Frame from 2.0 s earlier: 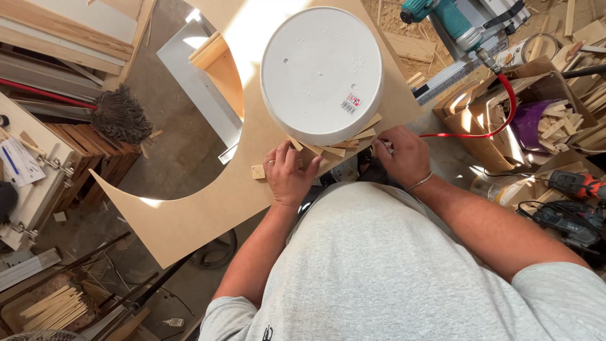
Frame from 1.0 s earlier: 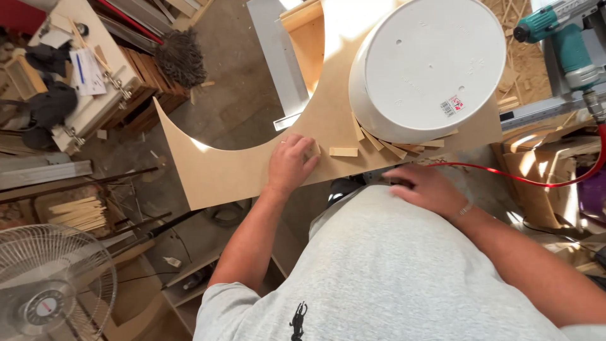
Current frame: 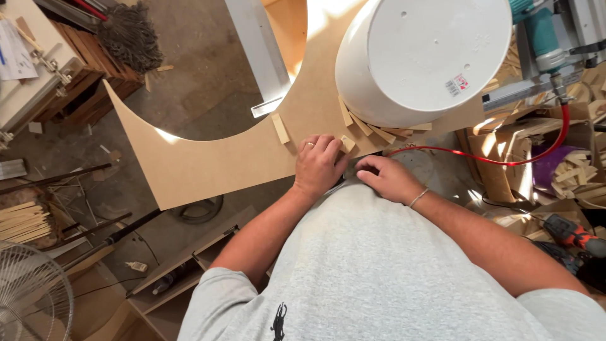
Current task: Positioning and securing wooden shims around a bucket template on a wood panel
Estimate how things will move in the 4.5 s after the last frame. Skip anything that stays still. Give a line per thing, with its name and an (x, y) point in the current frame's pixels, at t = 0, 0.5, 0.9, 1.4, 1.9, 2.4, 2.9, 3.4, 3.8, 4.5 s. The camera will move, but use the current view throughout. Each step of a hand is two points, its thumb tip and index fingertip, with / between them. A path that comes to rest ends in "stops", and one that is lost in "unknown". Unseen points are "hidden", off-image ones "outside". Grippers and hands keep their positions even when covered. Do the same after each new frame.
short square wooden block: (347, 144) (355, 132) stops
left hand: (346, 154)/(339, 147) (353, 144)/(349, 139) (352, 144)/(349, 139) (354, 145)/(350, 143) (339, 124)/(338, 110) (344, 125)/(340, 115) (345, 128)/(340, 118) (344, 132)/(341, 120) stops
right hand: (359, 173)/(355, 168) (362, 167)/(358, 159) (365, 160)/(364, 144) (365, 160)/(366, 140) stops

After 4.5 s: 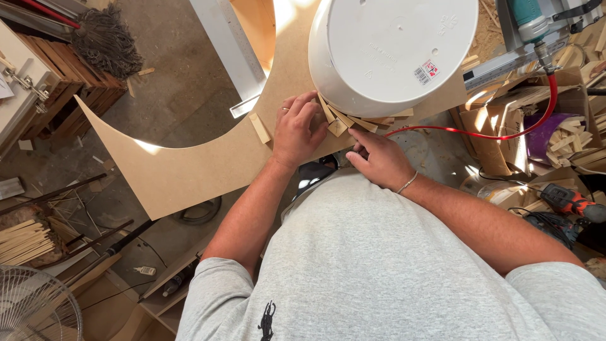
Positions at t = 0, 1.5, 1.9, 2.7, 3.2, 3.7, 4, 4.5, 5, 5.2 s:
short square wooden block: (337, 127) (337, 127) (337, 127) (337, 127) (337, 137) (353, 142) (356, 133) stops
left hand: (324, 127)/(318, 114) (332, 138)/(320, 128) (342, 140)/(324, 130) (340, 142)/(323, 134) (339, 147)/(323, 139) (353, 151)/(339, 147) (357, 144)/(342, 140) stops
right hand: (349, 154)/(347, 129) (357, 158)/(353, 134) (359, 161)/(355, 134) (357, 161)/(351, 127) (354, 161)/(347, 124) (375, 145)/(376, 137) (382, 150)/(378, 132) (369, 154)/(367, 131) stops

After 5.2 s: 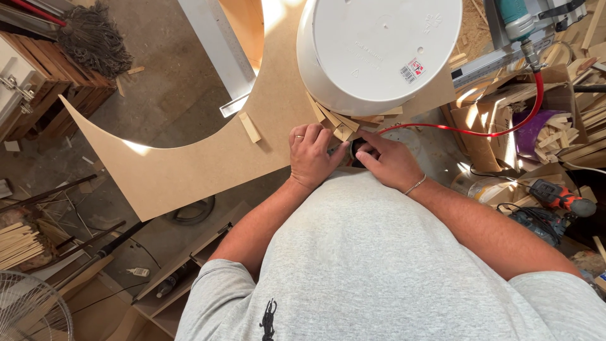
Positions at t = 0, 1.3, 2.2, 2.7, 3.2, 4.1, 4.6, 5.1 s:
short square wooden block: (343, 133) (343, 133) (343, 133) (343, 133) (341, 132) (324, 134) (324, 129) (324, 128)
left hand: (345, 143)/(330, 139) (344, 144)/(330, 137) (317, 125)/(309, 118) (317, 125)/(310, 118) (318, 126)/(310, 118) (325, 147)/(317, 138) (322, 141)/(318, 137) (321, 140)/(317, 135)
right hand: (357, 154)/(355, 132) (356, 156)/(353, 130) (356, 156)/(353, 130) (355, 156)/(353, 131) (351, 162)/(344, 137) (338, 171)/(327, 143) (341, 169)/(333, 152) (341, 170)/(335, 154)

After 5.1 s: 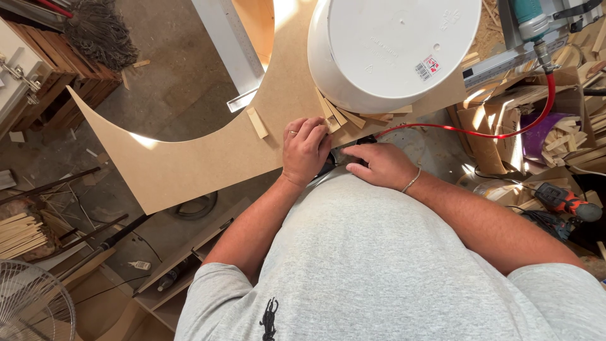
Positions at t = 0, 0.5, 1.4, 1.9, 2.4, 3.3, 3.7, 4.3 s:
rectangular wooden shim: (257, 122) (257, 122) (257, 122) (257, 122) (257, 122) hidden hidden (184, 168)
bunch of wooden shims: (358, 117) (358, 117) (358, 117) (376, 121) (358, 126) (251, 151) (230, 158) (207, 169)
left hand: (329, 136)/(326, 132) (328, 138)/(326, 133) (342, 134)/(337, 120) (368, 132)/(357, 118) (356, 131)/(336, 116) (257, 166)/(229, 139) (243, 168)/(222, 148) (254, 158)/(225, 121)
right hand: (348, 167)/(342, 151) (349, 166)/(344, 150) (402, 122)/(421, 102) (394, 129)/(409, 111) (377, 137)/(384, 130) (273, 154)/(274, 139) (248, 161)/(246, 152) (350, 153)/(351, 148)

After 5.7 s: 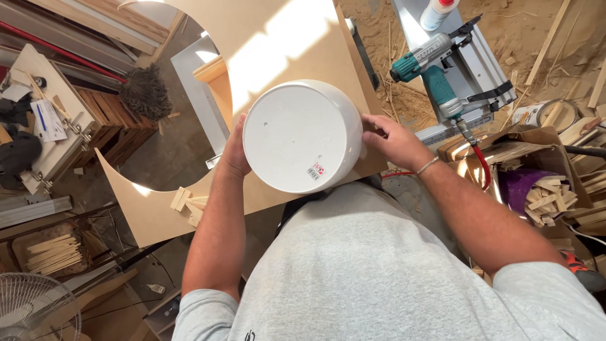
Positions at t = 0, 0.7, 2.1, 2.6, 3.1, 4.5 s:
white plastic bucket: (302, 136) (299, 132) (304, 135) (298, 136) (291, 149) (291, 149)
bunch of wooden shims: (196, 207) (196, 207) (196, 207) (196, 207) (178, 217) (192, 211)
left hand: (238, 108)/(266, 101) (247, 123)/(279, 97) (297, 139)/(261, 101) (283, 141)/(250, 111) (215, 213)/(202, 203) (272, 204)/(267, 198)
right hand: (360, 132)/(361, 116) (349, 170)/(364, 135) (350, 168)/(362, 134) (352, 168)/(360, 137) (356, 193)/(362, 194) (284, 199)/(292, 198)

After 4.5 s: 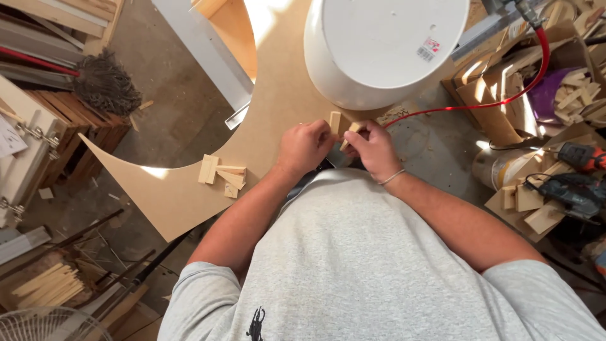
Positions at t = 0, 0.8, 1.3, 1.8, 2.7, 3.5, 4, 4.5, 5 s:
white plastic bucket: (386, 40) (386, 40) (386, 40) (386, 40) (386, 40) (386, 40) (386, 40) (389, 20) (392, 19)
rectangular wooden shim: (334, 123) (315, 116) (315, 116) (315, 116) (315, 116) (315, 116) (315, 116) hidden hidden
thin wooden shim: (350, 135) (377, 114) (380, 113) (379, 116) (379, 116) hidden hidden hidden (442, 30)
left hand: (333, 140)/(325, 135) (360, 136)/(361, 128) (362, 134)/(364, 125) (361, 135)/(365, 124) (371, 136)/(370, 122) (375, 132)/(379, 114) (376, 126)/(372, 110) (401, 78)/(388, 54) (397, 61)/outside
right hand: (345, 132)/(351, 130) (380, 116)/(394, 108) (386, 116)/(396, 108) (390, 116)/(394, 110) (384, 117)/(387, 113) (389, 112)/(397, 109) (383, 111)/(397, 109) (402, 105)/(409, 97) (439, 36)/(444, 24)

